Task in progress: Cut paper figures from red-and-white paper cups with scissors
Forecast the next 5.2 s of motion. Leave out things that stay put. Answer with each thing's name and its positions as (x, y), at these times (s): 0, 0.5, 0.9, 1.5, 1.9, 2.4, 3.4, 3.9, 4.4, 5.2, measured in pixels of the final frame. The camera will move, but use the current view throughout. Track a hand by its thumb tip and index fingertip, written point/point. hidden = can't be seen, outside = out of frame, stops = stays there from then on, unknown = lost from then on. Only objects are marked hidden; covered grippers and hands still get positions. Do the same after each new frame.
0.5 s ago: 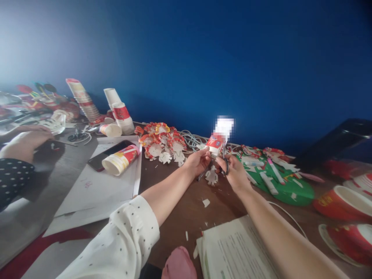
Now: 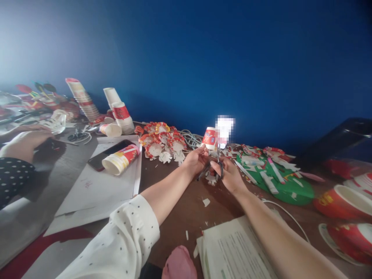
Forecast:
right hand: (210, 164)/(213, 161) (206, 168)/(210, 163) (206, 169)/(209, 163) (207, 167)/(209, 161) (208, 165)/(210, 161) (209, 164)/(212, 164) (212, 161)/(216, 161) (214, 159)/(218, 159) (218, 155)/(220, 163) (218, 156)/(221, 162)

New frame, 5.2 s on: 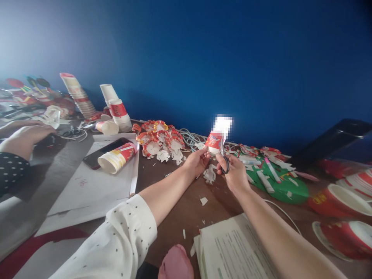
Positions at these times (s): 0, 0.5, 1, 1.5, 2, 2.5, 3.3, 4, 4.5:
black-handled scissors: (224, 157) (214, 162) (213, 163) (213, 163) (214, 162) (215, 163) (217, 161) (221, 158) (222, 157)
right hand: (216, 154)/(219, 161) (205, 165)/(211, 163) (205, 166)/(210, 163) (206, 165)/(211, 163) (207, 164)/(212, 165) (207, 161)/(212, 161) (209, 160)/(213, 160) (212, 156)/(217, 158) (214, 156)/(219, 161)

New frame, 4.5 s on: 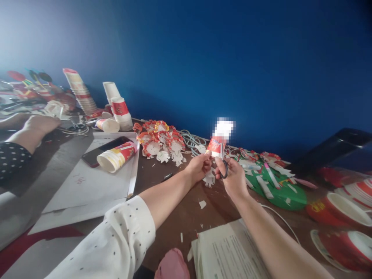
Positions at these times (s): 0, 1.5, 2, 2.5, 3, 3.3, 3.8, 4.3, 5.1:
red-and-white paper cup: (216, 146) (211, 141) (211, 141) (210, 140) (214, 144) (213, 143) (214, 144) stops
black-handled scissors: (223, 160) (213, 166) (214, 166) (213, 166) (216, 166) (217, 166) (218, 164) (222, 162) (224, 160)
right hand: (215, 159)/(220, 165) (205, 169)/(209, 166) (206, 168)/(211, 167) (207, 168)/(211, 168) (208, 166)/(213, 165) (208, 166)/(213, 165) (209, 164)/(214, 163) (212, 159)/(217, 162) (217, 157)/(220, 165)

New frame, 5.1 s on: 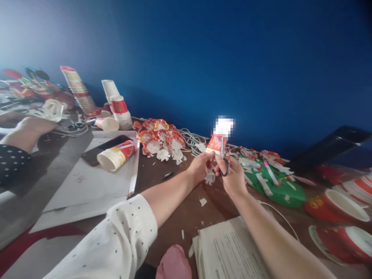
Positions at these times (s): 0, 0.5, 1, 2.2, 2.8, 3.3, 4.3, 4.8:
red-and-white paper cup: (216, 145) (216, 144) (212, 140) (210, 139) (210, 139) (212, 142) (215, 144) (216, 146)
black-handled scissors: (224, 158) (223, 158) (216, 163) (213, 164) (213, 165) (216, 164) (218, 162) (219, 162)
left hand: (215, 150)/(215, 157) (210, 148)/(209, 153) (207, 146)/(205, 150) (210, 146)/(208, 151) (209, 147)/(208, 150) (211, 148)/(209, 154) (213, 150)/(213, 158) (215, 152)/(213, 158)
right hand: (217, 155)/(220, 163) (216, 156)/(220, 162) (206, 164)/(211, 163) (205, 166)/(209, 165) (206, 166)/(210, 167) (207, 164)/(212, 163) unknown

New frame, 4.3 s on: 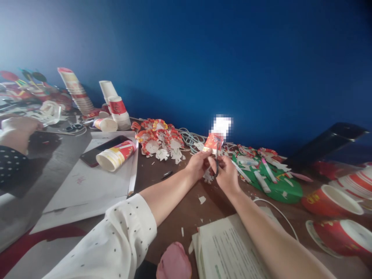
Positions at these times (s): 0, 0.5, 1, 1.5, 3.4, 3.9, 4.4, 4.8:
red-and-white paper cup: (213, 143) (214, 144) (214, 144) (214, 145) (202, 134) (205, 136) stops
black-handled scissors: (216, 161) (218, 160) (218, 160) (221, 158) (209, 163) stops
left hand: (211, 149)/(211, 156) (213, 150)/(211, 156) (213, 150)/(212, 156) (214, 149)/(212, 156) (201, 142)/(199, 143) (203, 144)/(203, 146) stops

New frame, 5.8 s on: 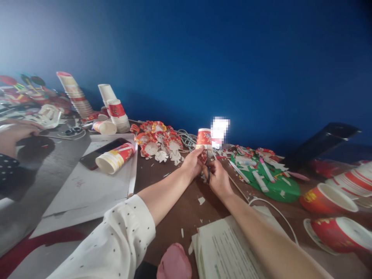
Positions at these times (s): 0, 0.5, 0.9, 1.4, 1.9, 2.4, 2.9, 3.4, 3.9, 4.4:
red-and-white paper cup: (204, 139) (204, 139) (204, 139) (207, 140) (211, 142) (209, 142) (208, 142) (211, 143) stops
left hand: (203, 146)/(202, 148) (203, 146)/(202, 149) (202, 146)/(202, 149) (206, 149)/(207, 155) (207, 149)/(208, 158) (204, 147)/(208, 157) (205, 147)/(208, 160) (207, 149)/(212, 158) stops
right hand: (204, 168)/(206, 167) (203, 168)/(206, 167) (201, 168)/(204, 168) (203, 164)/(208, 165) (204, 164)/(207, 161) (203, 165)/(207, 164) (203, 165)/(208, 165) (205, 162)/(209, 160) (206, 160)/(211, 161) (206, 159)/(211, 161)

